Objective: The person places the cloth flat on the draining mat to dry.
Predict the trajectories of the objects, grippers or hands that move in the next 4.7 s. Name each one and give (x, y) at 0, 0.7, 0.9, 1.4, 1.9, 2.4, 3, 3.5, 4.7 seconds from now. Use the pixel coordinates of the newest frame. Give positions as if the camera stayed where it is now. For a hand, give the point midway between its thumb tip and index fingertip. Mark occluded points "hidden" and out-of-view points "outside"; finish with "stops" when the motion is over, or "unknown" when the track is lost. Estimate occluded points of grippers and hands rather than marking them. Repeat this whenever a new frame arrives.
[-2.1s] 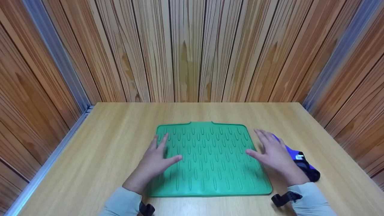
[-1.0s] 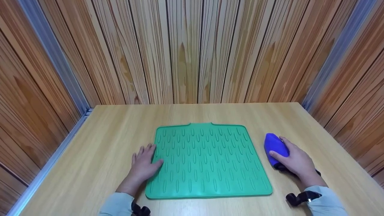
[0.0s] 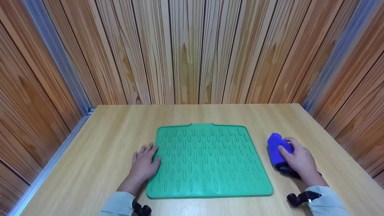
blue cloth with black trim: (284, 155) (285, 152) (285, 151) (283, 146) (273, 137) (254, 129) (229, 126) (213, 128) (216, 151)
right hand: (284, 142) (290, 140) (291, 139) (291, 134) (285, 126) (268, 118) (241, 114) (223, 118) (226, 142)

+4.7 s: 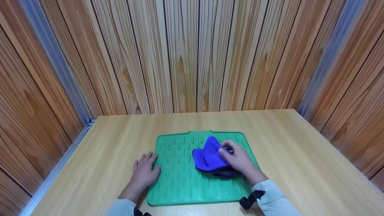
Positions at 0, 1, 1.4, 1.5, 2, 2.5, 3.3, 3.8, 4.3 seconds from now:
blue cloth with black trim: (214, 157) (215, 158) (217, 158) (217, 159) (217, 151) (207, 157) (206, 157) (207, 151) (207, 161)
left hand: (162, 160) (196, 155) (201, 158) (202, 159) (183, 156) (178, 163) (183, 160) (173, 153) (180, 159)
right hand: (224, 148) (236, 160) (233, 162) (235, 161) (248, 150) (240, 163) (232, 161) (240, 152) (235, 162)

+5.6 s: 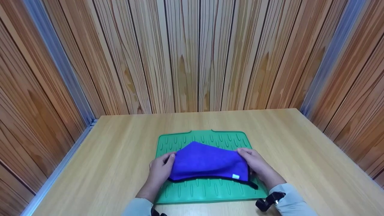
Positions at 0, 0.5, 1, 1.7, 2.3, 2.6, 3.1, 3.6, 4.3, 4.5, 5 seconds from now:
blue cloth with black trim: (209, 162) (209, 160) (209, 162) (208, 162) (209, 160) (208, 166) (208, 164) (207, 156) stops
left hand: (177, 153) (175, 151) (178, 156) (177, 156) (174, 152) (177, 157) (177, 155) (177, 143) (178, 140) stops
right hand: (238, 151) (245, 143) (234, 156) (238, 153) (243, 145) (238, 155) (240, 150) (240, 140) (234, 136) stops

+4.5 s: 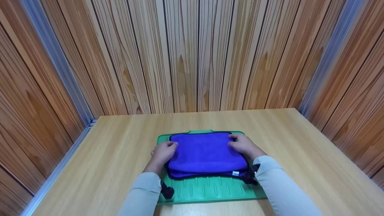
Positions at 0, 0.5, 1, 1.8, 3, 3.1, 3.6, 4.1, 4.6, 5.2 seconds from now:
blue cloth with black trim: (206, 155) (206, 154) (206, 154) (206, 159) (206, 164) stops
left hand: (178, 143) (178, 140) (178, 159) (172, 165) (173, 183) (172, 185) (174, 179) (174, 160) (175, 161) (173, 152)
right hand: (231, 138) (232, 137) (241, 150) (247, 161) (247, 179) (247, 182) (246, 175) (240, 157) (241, 155) (240, 145)

